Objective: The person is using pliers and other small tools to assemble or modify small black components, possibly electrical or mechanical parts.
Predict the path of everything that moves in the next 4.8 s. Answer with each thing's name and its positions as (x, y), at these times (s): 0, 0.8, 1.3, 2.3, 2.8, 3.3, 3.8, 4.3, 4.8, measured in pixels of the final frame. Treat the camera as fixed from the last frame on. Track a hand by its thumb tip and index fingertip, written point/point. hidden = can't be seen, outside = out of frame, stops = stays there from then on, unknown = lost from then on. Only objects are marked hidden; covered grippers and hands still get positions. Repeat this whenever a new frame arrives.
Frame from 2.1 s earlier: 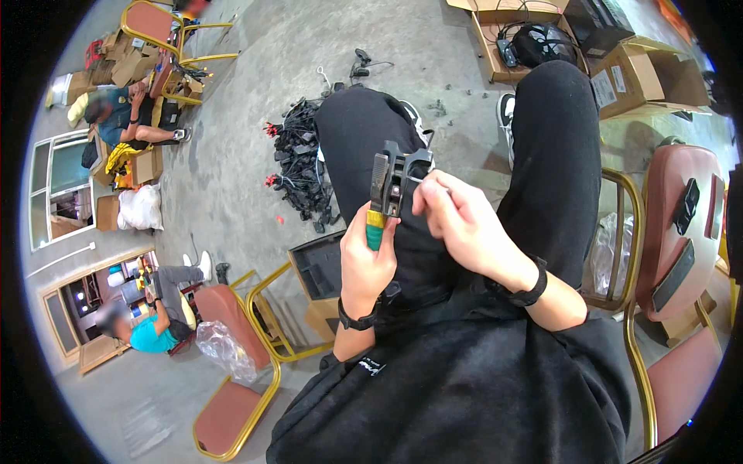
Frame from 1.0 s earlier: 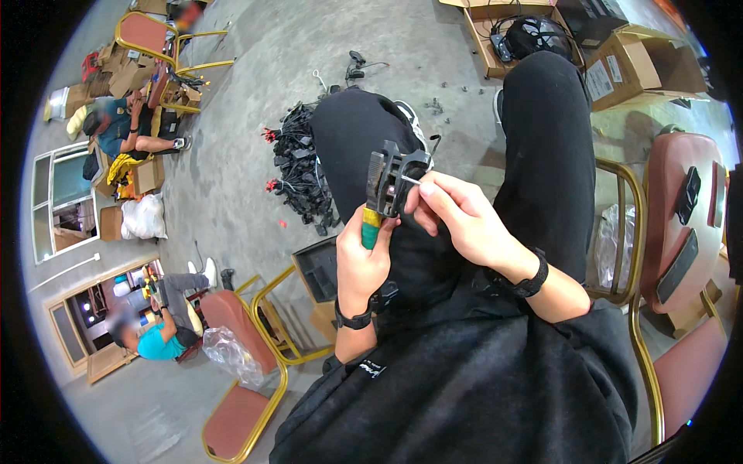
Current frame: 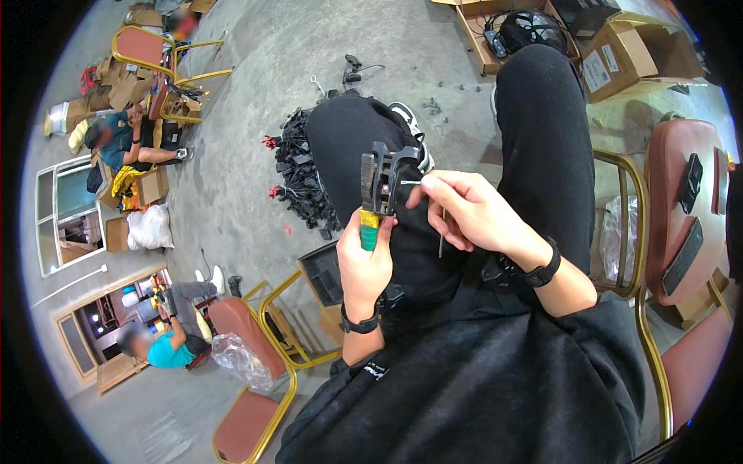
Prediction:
black plastic clamp bracket: (389, 176) (395, 174) (381, 174) (388, 175) (389, 175) (390, 174) (402, 174) (399, 174) (407, 182)
silver hex key: (443, 217) (453, 215) (421, 178) (423, 179) (437, 214) (424, 177) (448, 215) (453, 157) (458, 174)
right hand: (425, 182)/(413, 208) (435, 170)/(413, 198) (421, 188)/(407, 182) (426, 186)/(415, 178) (428, 174)/(408, 200) (427, 190)/(412, 176) (438, 172)/(416, 196) (431, 183)/(422, 173) (418, 190)/(404, 163)

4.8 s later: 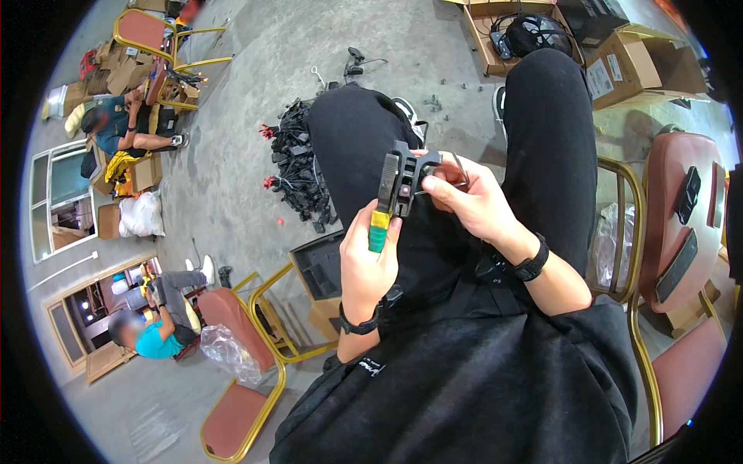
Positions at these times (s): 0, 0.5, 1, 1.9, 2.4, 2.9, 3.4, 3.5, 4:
black plastic clamp bracket: (409, 177) (419, 191) (419, 194) (415, 192) (417, 183) (412, 174) (404, 170) stops
silver hex key: (462, 172) (457, 193) (471, 189) hidden hidden (438, 180) (444, 214) stops
left hand: (396, 220)/(382, 204) (396, 230)/(381, 199) (394, 237)/(378, 205) (390, 235)/(374, 216) (402, 224)/(384, 204) (396, 221)/(380, 205) (393, 220)/(375, 204) (392, 220)/(375, 204) (389, 219)/(376, 198)
right hand: (421, 186)/(407, 158) (429, 202)/(415, 175) (428, 195)/(410, 181) (426, 192)/(409, 185) (426, 183)/(410, 178) (437, 194)/(430, 193) (440, 181)/(419, 201) (442, 177)/(416, 197) (442, 173)/(420, 192)

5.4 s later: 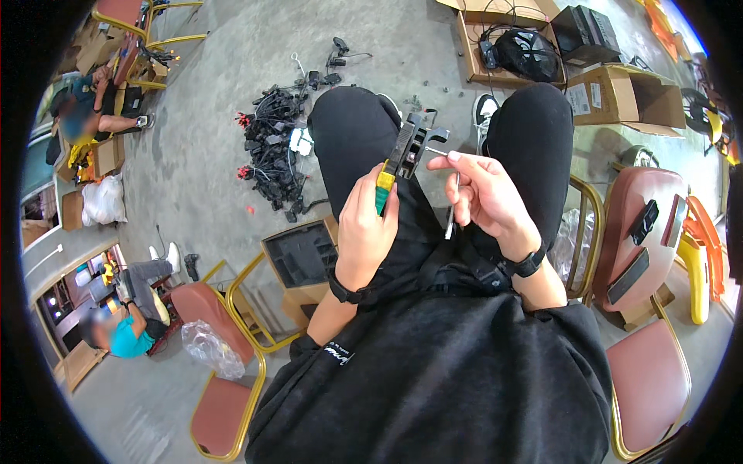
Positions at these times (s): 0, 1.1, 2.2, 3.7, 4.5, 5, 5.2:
silver hex key: (455, 193) (458, 194) (461, 149) (460, 146) (438, 195) (424, 157) (438, 193)
right hand: (454, 151)/(428, 167) (454, 154)/(430, 169) (449, 166)/(435, 145) (435, 167)/(429, 146) (437, 158)/(416, 163) (430, 168)/(416, 160) (437, 162)/(414, 173)

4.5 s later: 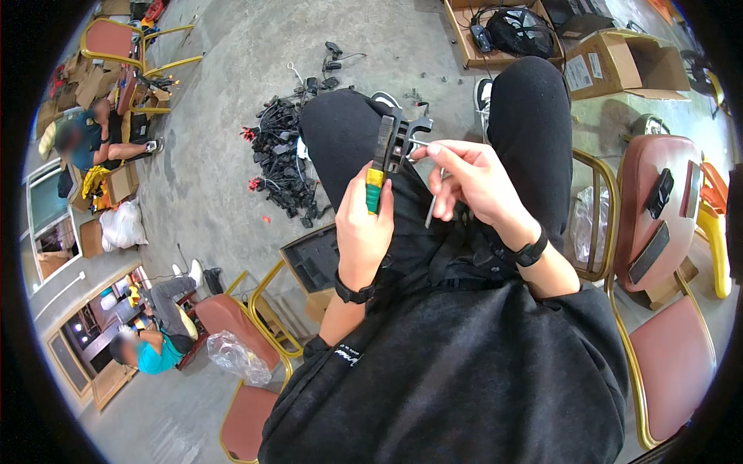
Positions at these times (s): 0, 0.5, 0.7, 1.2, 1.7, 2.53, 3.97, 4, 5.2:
silver hex key: (438, 186) (419, 148) (437, 183) (429, 142) (438, 187) (418, 145) (440, 184) stops
right hand: (431, 148)/(412, 156) (425, 159)/(411, 153) (431, 152)/(410, 166) (428, 156)/(419, 141) (430, 146)/(405, 160) (428, 155)/(419, 136) (429, 149)/(417, 167) (430, 150)/(418, 169) (431, 146)/(412, 163)

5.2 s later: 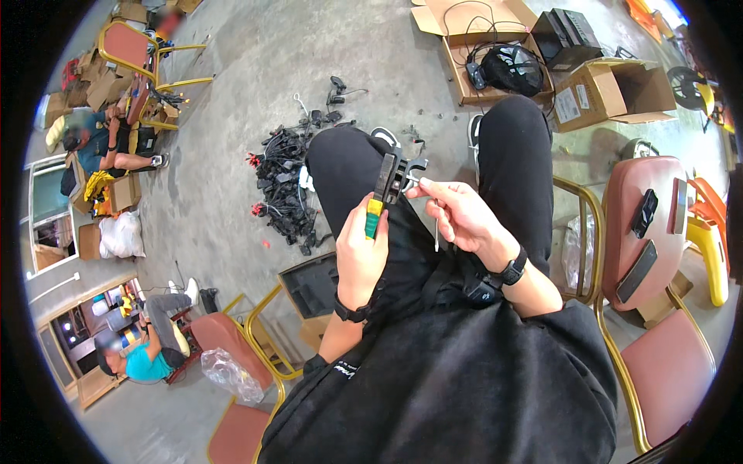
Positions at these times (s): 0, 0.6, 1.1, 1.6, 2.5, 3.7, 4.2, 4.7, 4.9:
silver hex key: (437, 216) (441, 172) (428, 214) (448, 216) (430, 212) (429, 226) (418, 182) (446, 169) (419, 179)
right hand: (425, 179)/(408, 195) (420, 193)/(416, 175) (425, 183)/(405, 195) (433, 178)/(414, 187) (425, 183)/(406, 194) (423, 179)/(405, 200) (417, 187)/(407, 186) (417, 195)/(416, 177) (417, 189)/(410, 181)

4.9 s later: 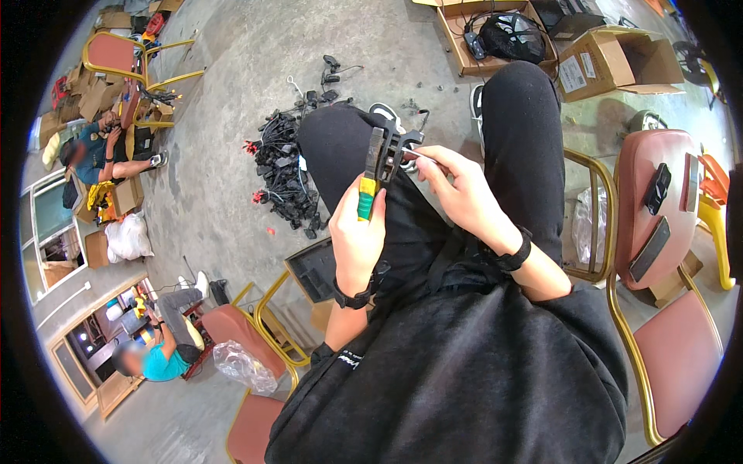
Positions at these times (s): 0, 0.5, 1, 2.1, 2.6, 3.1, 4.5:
silver hex key: (418, 154) (425, 199) (504, 291) hidden hidden hidden hidden
right hand: (416, 165)/(409, 157) (426, 162)/(411, 182) (452, 309)/(443, 285) (613, 452)/(596, 426) outside/(595, 436) (634, 436)/(610, 427) (640, 428)/(622, 447)

